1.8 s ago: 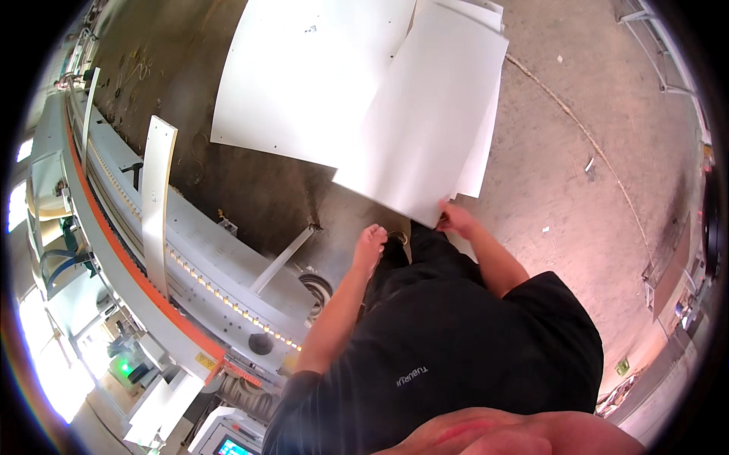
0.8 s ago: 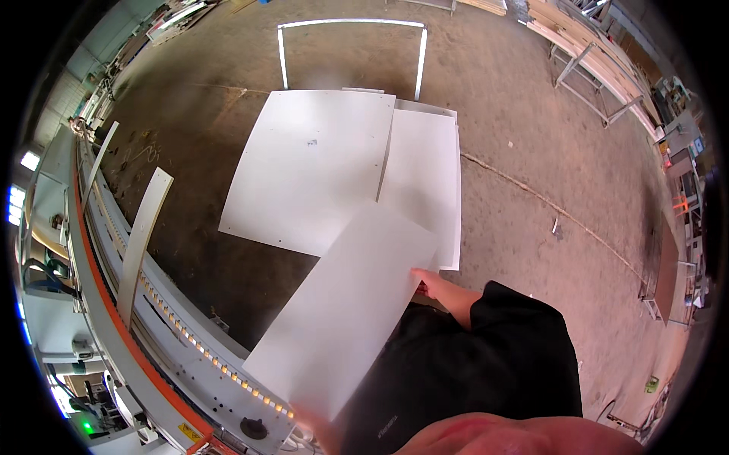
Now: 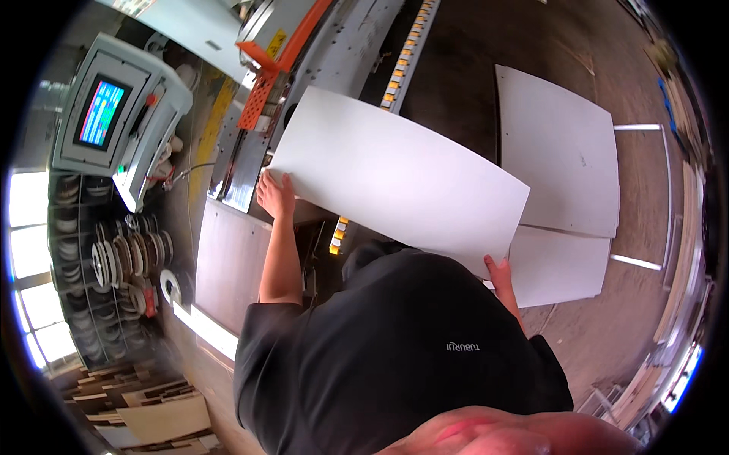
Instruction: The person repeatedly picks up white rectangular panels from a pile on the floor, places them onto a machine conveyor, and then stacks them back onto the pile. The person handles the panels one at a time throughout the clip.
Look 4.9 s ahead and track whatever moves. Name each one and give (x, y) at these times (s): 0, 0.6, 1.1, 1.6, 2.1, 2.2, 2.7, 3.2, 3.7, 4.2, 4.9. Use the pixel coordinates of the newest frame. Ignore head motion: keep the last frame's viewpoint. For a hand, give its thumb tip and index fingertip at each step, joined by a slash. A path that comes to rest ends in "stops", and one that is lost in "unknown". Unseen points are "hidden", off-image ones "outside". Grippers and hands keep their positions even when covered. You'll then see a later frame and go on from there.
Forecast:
plain white rectangular panel: (399, 176) (356, 159) (358, 138) outside stops
plain white rectangular panel: (558, 266) (558, 266) (558, 266) (558, 266) (558, 266) (558, 266) (520, 266) (545, 251) (495, 230) (454, 213) (374, 171)
left hand: (287, 176)/(264, 171) (317, 195)/(296, 195) (322, 171)/(301, 169) (368, 159)/(368, 153) (406, 255)/(406, 251) (400, 244)/(399, 241) (426, 253)/(423, 249) (491, 239)/(484, 240) (415, 197)/(410, 209) (338, 177)/(338, 196) (287, 188)/(259, 187)
right hand: (486, 256)/(493, 249) (447, 230)/(458, 227) (453, 199)/(461, 202) (470, 214)/(466, 217) (483, 292)/(479, 297) (488, 295)/(485, 302) (508, 298)/(493, 300) (488, 269)/(475, 265) (502, 281)/(495, 279) (519, 279)/(512, 275) (472, 249)/(470, 251)

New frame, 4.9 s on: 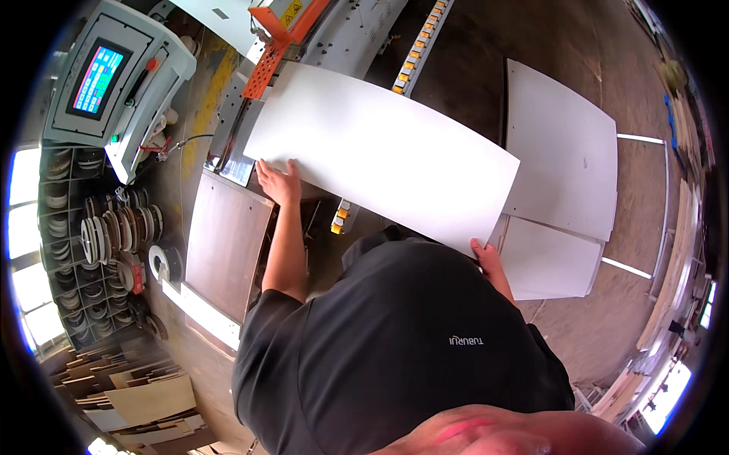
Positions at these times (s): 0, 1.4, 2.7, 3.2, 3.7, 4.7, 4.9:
plain white rectangular panel: (384, 151) (511, 25) stops
plain white rectangular panel: (549, 259) (549, 259) (521, 259) (522, 242) (469, 213) (396, 151) (378, 142)
left hand: (290, 163)/(260, 161) (366, 134)/(361, 126) (429, 242)/(426, 238) (474, 221)/(469, 225) (411, 176)/(405, 189) (283, 159)/(259, 154) (310, 169)/(280, 171)
right hand: (475, 239)/(471, 241) (467, 198)/(461, 200) (496, 282)/(483, 278) (475, 258)/(465, 254) (488, 272)/(481, 271) (487, 238)/(478, 237) (464, 231)/(456, 234)

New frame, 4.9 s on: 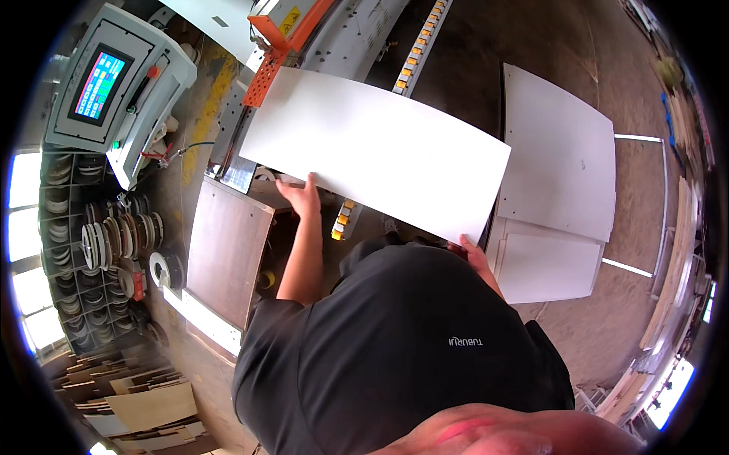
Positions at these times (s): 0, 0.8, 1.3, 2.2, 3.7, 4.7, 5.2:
plain white rectangular panel: (378, 148) (370, 121) outside stops
plain white rectangular panel: (549, 267) (549, 267) (549, 267) (500, 269) (515, 241) (443, 194) (390, 155)
left hand: (312, 175)/(282, 177) (332, 151)/(308, 149) (377, 143)/(374, 134) (404, 234)/(401, 231) (463, 216)/(458, 213) (325, 152)/(323, 166) (290, 165)/(264, 157)
right hand: (464, 236)/(456, 239) (457, 206)/(451, 216) (463, 206)/(456, 211) (494, 285)/(492, 303) (492, 269)/(483, 264) (514, 272)/(509, 272) (478, 246)/(476, 247)

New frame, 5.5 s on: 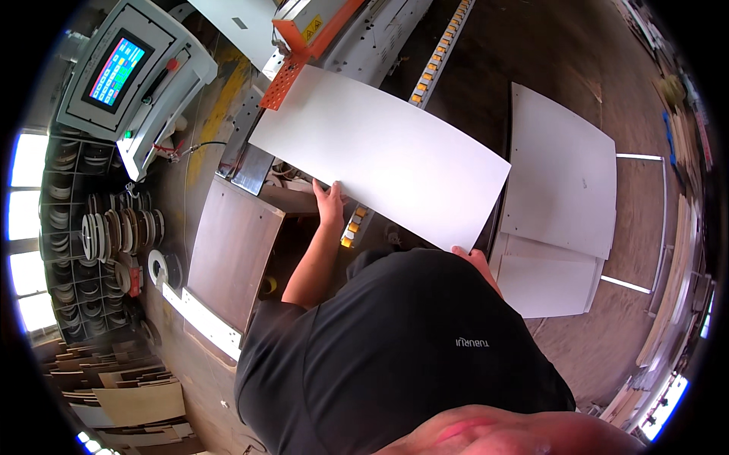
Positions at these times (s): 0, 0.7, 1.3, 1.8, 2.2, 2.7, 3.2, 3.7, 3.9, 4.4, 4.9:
plain white rectangular panel: (382, 151) (382, 136) outside stops
plain white rectangular panel: (547, 284) (547, 284) (547, 284) (547, 284) (499, 275) (525, 273) (508, 248) (470, 220) (464, 214) (436, 192) (398, 162)
left hand: (337, 183)/(316, 179) (338, 167)/(315, 162) (399, 163)/(399, 157) (417, 255)/(416, 251) (418, 248)/(414, 245) (461, 254)/(456, 252) (478, 236)/(473, 233) (427, 179)/(419, 184) (383, 169)/(376, 166) (316, 154)/(310, 158) (318, 175)/(287, 169)
right hand: (457, 248)/(461, 261) (462, 221)/(464, 231) (476, 230)/(471, 231) (475, 305)/(467, 307) (487, 316)/(479, 311) (492, 307)/(487, 300) (486, 278)/(477, 274) (483, 275)/(478, 274) (492, 280)/(488, 277) (510, 274)/(506, 274) (472, 258)/(472, 253)

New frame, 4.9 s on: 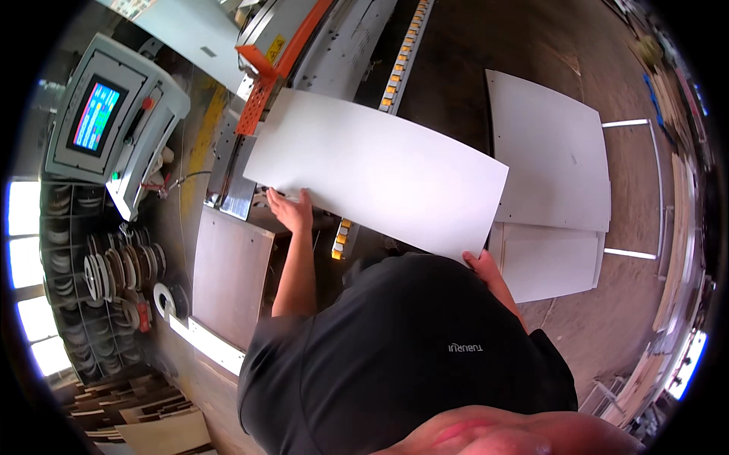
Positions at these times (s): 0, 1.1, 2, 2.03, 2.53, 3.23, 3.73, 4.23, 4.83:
plain white rectangular panel: (378, 167) (363, 120) outside stops
plain white rectangular panel: (550, 262) (550, 262) (550, 262) (550, 262) (514, 266) (534, 248) (492, 225) (465, 212) (390, 174)
left hand: (301, 192)/(270, 189) (325, 158)/(305, 153) (404, 244)/(402, 242) (403, 240)/(401, 237) (425, 256)/(421, 253) (479, 234)/(473, 236) (427, 197)/(421, 206) (347, 177)/(350, 195) (282, 190)/(263, 184)
right hand: (465, 252)/(465, 247) (459, 186)/(459, 190) (485, 293)/(479, 297) (487, 293)/(481, 298) (502, 298)/(489, 301) (473, 265)/(463, 260) (489, 280)/(482, 277) (523, 283)/(518, 277) (494, 248)/(488, 246)

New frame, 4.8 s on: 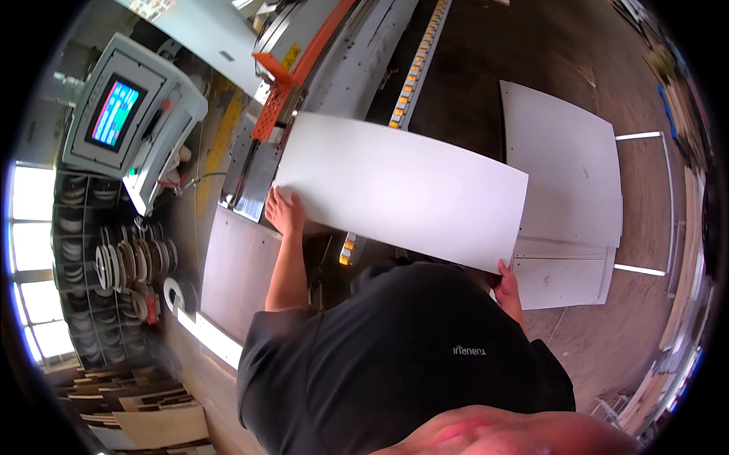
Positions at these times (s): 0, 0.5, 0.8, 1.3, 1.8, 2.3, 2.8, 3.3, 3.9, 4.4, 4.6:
plain white rectangular panel: (401, 184) (366, 173) (362, 169) (376, 133) (446, 94) (446, 94) (446, 94) (446, 94) (446, 94) hidden hidden
white panel with holes, groove and label: (560, 281) (560, 281) (560, 281) (560, 281) (560, 281) (560, 281) (530, 279) (538, 263) (485, 242) (439, 215) (412, 201)
left hand: (295, 195)/(277, 188) (324, 206)/(305, 206) (322, 203)/(304, 199) (337, 163)/(319, 160) (425, 239)/(428, 238) (414, 254)/(412, 252) (451, 269)/(446, 268) (480, 245)/(474, 246) (409, 208)/(404, 221) (325, 189)/(323, 201) (300, 190)/(286, 188)
right hand: (502, 261)/(496, 258) (457, 253)/(461, 258) (455, 242)/(454, 247) (468, 199)/(468, 202) (479, 273)/(475, 275) (498, 302)/(494, 310) (511, 305)/(500, 304) (487, 280)/(477, 276) (489, 287)/(482, 287) (524, 274)/(520, 274) (503, 265)/(501, 264)

